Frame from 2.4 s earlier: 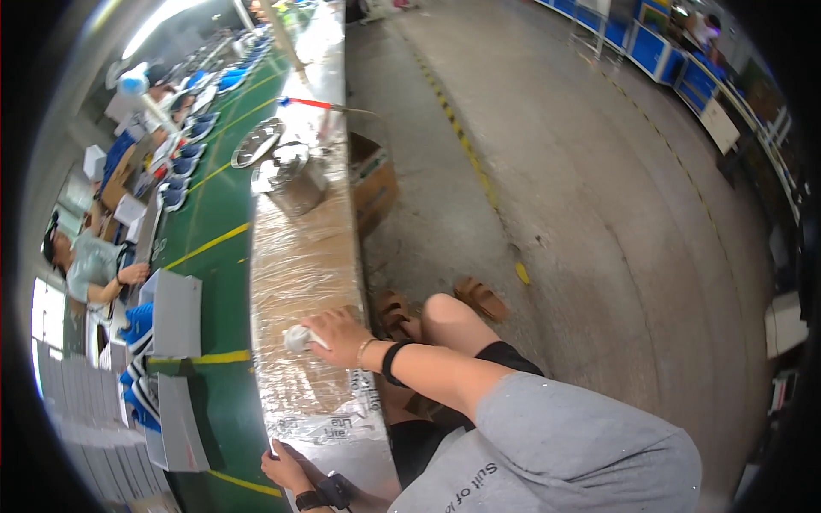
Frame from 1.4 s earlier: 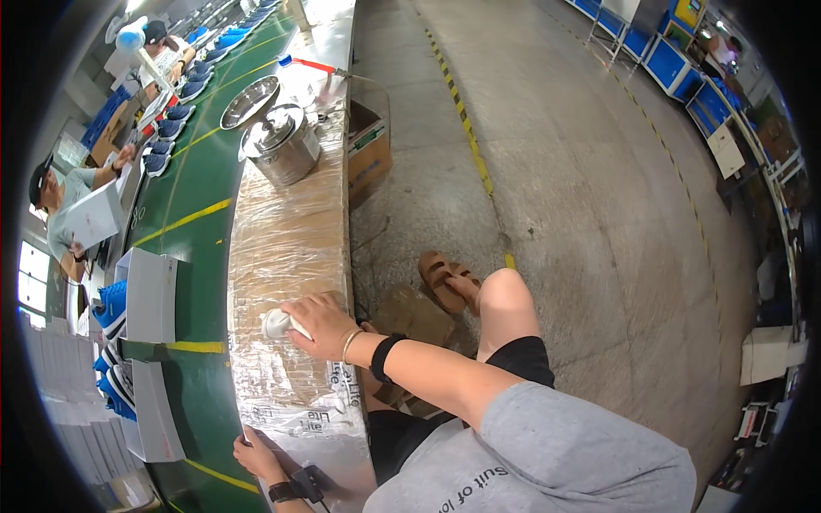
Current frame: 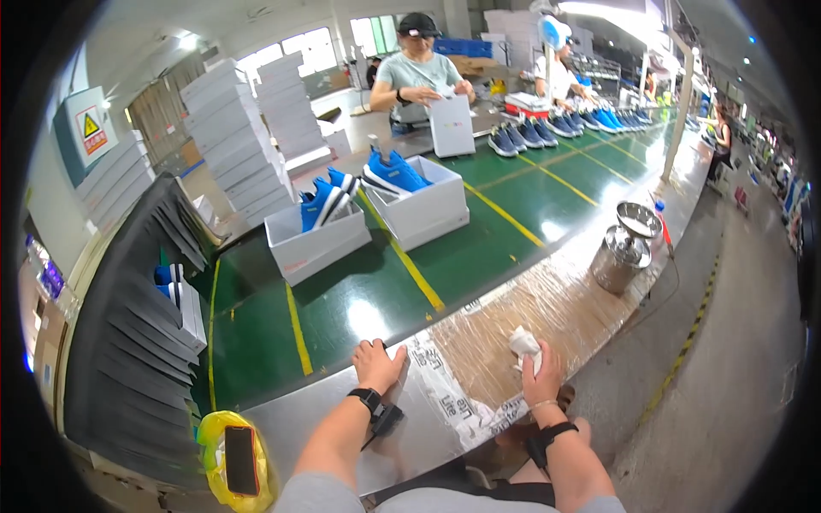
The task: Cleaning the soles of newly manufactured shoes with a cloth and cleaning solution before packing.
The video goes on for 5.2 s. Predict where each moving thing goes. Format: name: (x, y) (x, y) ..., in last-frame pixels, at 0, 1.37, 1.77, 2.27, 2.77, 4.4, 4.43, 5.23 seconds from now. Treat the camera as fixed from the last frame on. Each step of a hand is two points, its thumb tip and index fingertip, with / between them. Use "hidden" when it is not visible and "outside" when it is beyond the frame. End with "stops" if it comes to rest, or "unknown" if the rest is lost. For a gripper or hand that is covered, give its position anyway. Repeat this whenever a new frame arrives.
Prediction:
white cleaning cloth: (525, 346) (535, 374) (534, 371) (519, 367) (522, 363) (625, 217) (620, 227) (477, 360)
pair of bright blue sneakers: (328, 200) (328, 200) (328, 200) (280, 262) (271, 214) (397, 305) (394, 300) (390, 390)
open white shoebox: (318, 239) (318, 239) (282, 269) (259, 296) stops
left hand: (403, 350)/(381, 348) (300, 268)/(284, 246) (281, 288)/(268, 282) (287, 246)/(285, 249) (269, 217)/(269, 207) (328, 318)/(350, 310) (324, 315)/(348, 307) (330, 398)/(364, 386)
right hand: (527, 359)/(540, 341) (536, 386)/(550, 368) (538, 379)/(550, 364) (524, 381)/(538, 362) (521, 377)/(535, 360) (625, 224)/(623, 214) (622, 234)/(620, 223) (469, 382)/(460, 374)

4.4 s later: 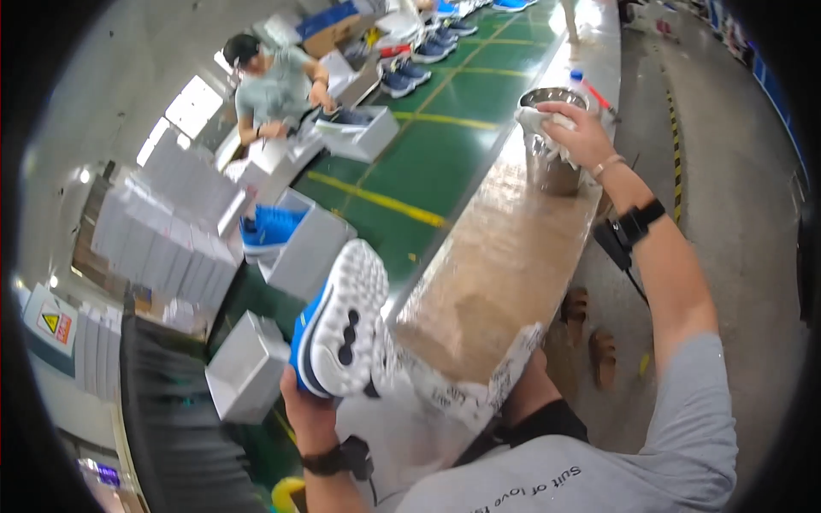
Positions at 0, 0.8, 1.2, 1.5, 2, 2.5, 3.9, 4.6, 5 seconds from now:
white cleaning cloth: (539, 124) (453, 330) (402, 376) (472, 362) (415, 357) (406, 317) (478, 352) (487, 320) (499, 316)
pair of bright blue sneakers: (341, 323) (395, 388) (392, 391) (400, 384) (404, 380) (438, 389) (208, 374) (217, 393) (217, 393)
open white shoebox: (304, 249) (304, 249) (304, 249) (304, 249) (304, 249) (304, 249) (304, 249) (304, 249) (272, 290)
left hand: (287, 374)/(308, 349) (350, 421)/(374, 395) (352, 422)/(375, 396) (355, 415)/(375, 389) (366, 408)/(387, 383) (380, 416)/(401, 396) (209, 345)/(214, 351) (264, 316)/(248, 306) (293, 315)/(283, 311)
right hand: (543, 131)/(536, 119) (455, 354)/(443, 350) (427, 395)/(411, 388) (480, 374)/(465, 363) (431, 368)/(409, 365) (418, 318)/(404, 316) (494, 356)/(482, 342) (488, 313)/(484, 301) (509, 322)/(509, 307)

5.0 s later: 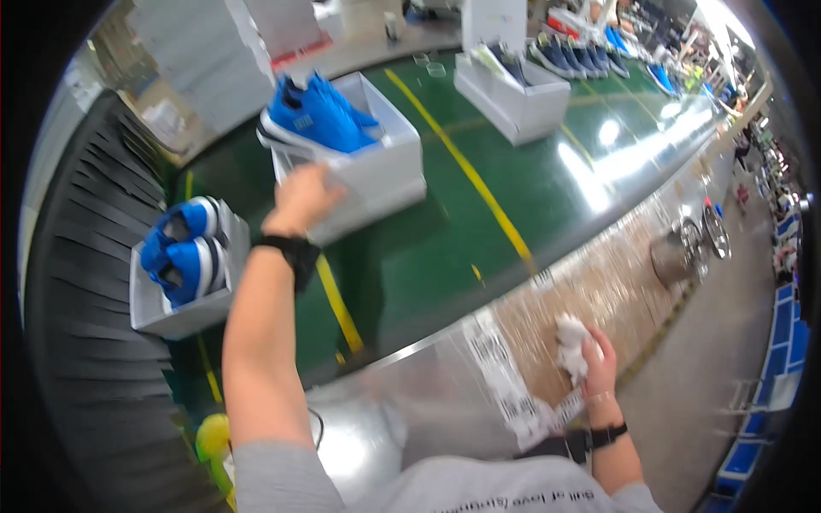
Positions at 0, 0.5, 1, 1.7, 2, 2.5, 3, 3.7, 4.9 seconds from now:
white cleaning cloth: (572, 346) (574, 357) (561, 355) (581, 370) (617, 401) (558, 325) (570, 386) (489, 409) (608, 375)
pair of bright blue sneakers: (314, 118) (340, 151) (320, 172) (505, 300) (516, 371) (492, 369) (495, 357) (514, 352) (507, 332)
open white shoebox: (353, 164) (296, 223) stops
left hand: (349, 210)/(335, 195) (300, 162)/(303, 129) (291, 197)/(278, 148) (453, 261)/(479, 268) (459, 362)/(488, 364) (445, 374)/(470, 372) (441, 361)/(469, 363) (456, 368)/(472, 368) (475, 324)/(486, 313)
right hand: (582, 357)/(583, 343) (586, 351)/(585, 339) (572, 357)/(573, 344) (597, 369)/(597, 355) (609, 418)/(621, 398) (563, 342)/(552, 332) (572, 403)/(568, 395) (529, 405)/(513, 401) (620, 386)/(618, 375)

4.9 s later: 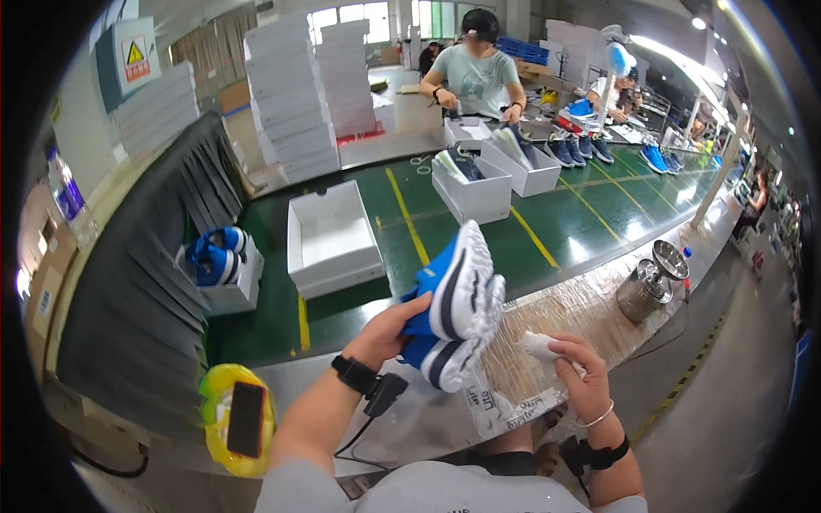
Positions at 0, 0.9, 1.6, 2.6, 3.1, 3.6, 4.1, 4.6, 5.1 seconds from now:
white cleaning cloth: (541, 349) (476, 253) (540, 345) (540, 361) (541, 354) (539, 350) (535, 353) (539, 350) (531, 347)
pair of bright blue sneakers: (455, 308) (471, 342) (360, 235) (335, 192) (325, 229) stops
left hand: (430, 294)/(445, 301) (384, 337)/(405, 327) (275, 247)/(297, 238) (349, 214)/(340, 204) (455, 345)/(436, 321) (455, 341)/(434, 322) (444, 337)/(429, 325) (448, 335)/(433, 326) (437, 335)/(423, 323)
right hand: (557, 363)/(550, 348) (490, 286)/(475, 269) (547, 348)/(547, 338) (548, 363)/(553, 353) (547, 354)/(552, 346) (545, 351)/(549, 343) (540, 353)/(546, 344) (545, 349)/(549, 340) (536, 349)/(541, 340)

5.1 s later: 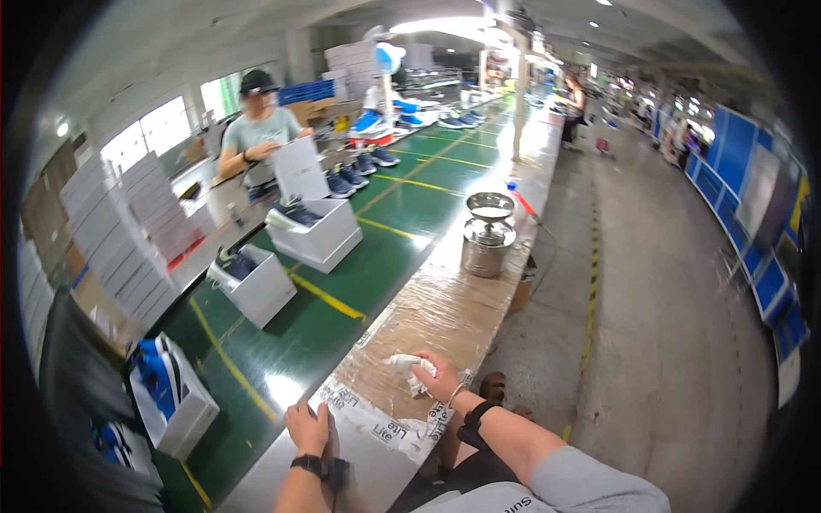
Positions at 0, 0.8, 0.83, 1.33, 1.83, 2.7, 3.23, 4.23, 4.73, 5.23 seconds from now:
white cleaning cloth: (410, 369) (414, 366) (414, 367) (412, 366) (423, 367) (430, 369) (439, 382) (436, 388) (426, 385) (429, 375)
pair of navy and green sneakers: (233, 265) (233, 265) (233, 265) (233, 265) (233, 265) (233, 265) (233, 265) (224, 326) (209, 318) (282, 336)
small open white shoebox: (254, 287) (254, 287) (254, 287) (254, 287) (254, 287) (254, 287) (239, 301) (227, 368) stops
left hand: (325, 407)/(309, 403) (326, 402)/(309, 398) (326, 402)/(309, 398) (327, 402)/(311, 401) (334, 402)/(320, 402) (338, 401)/(323, 401) (247, 321)/(233, 303) (209, 313)/(215, 304) (191, 321)/(189, 315) (266, 351)/(259, 336)
right hand: (415, 368)/(416, 357) (417, 366)/(419, 356) (417, 366)/(419, 356) (418, 365)/(420, 354) (427, 365)/(427, 355) (432, 367)/(433, 357) (444, 382)/(445, 369) (441, 389)/(444, 374) (434, 388)/(435, 372) (434, 372)/(434, 365)

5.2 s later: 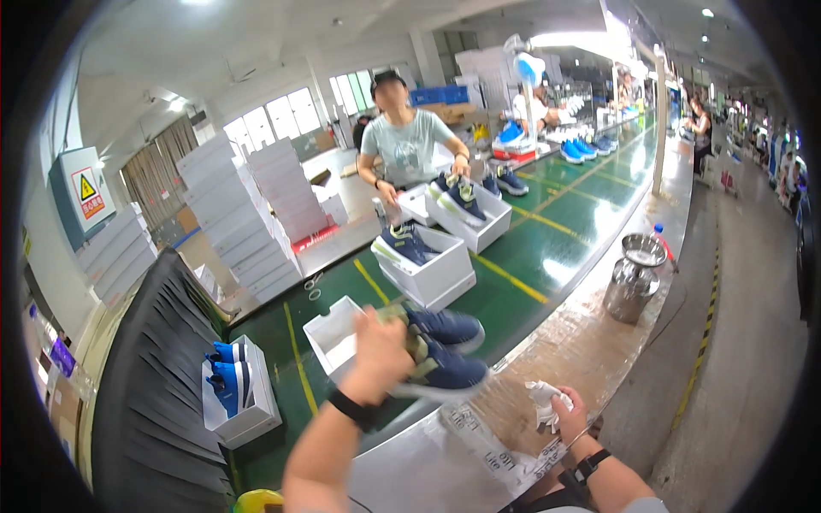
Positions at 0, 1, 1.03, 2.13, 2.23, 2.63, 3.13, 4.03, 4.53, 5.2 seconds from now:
white cleaning cloth: (546, 403) (562, 413) (561, 413) (632, 244) (635, 235) (513, 384) (509, 357) (561, 363) (552, 421) (567, 386)
pair of navy and green sneakers: (436, 349) (486, 413) (485, 412) (524, 398) (526, 396) (524, 405) (528, 404) (539, 387) (546, 380) (379, 324)
left hand: (401, 355)/(396, 339) (461, 456)/(455, 432) (462, 456)/(456, 432) (477, 400)/(500, 397) (474, 400)/(499, 400) (472, 410)/(498, 410) (479, 406)/(505, 409) (486, 388)/(511, 389) (495, 382)/(520, 380) (376, 332)/(363, 343)
right hand: (552, 400)/(553, 393) (575, 406)/(572, 402) (574, 407)/(572, 402) (635, 255)/(630, 249) (640, 233)/(638, 225) (527, 392)/(516, 386) (522, 359)/(511, 354) (568, 362)/(558, 361) (572, 430)/(559, 421) (580, 386)/(573, 378)

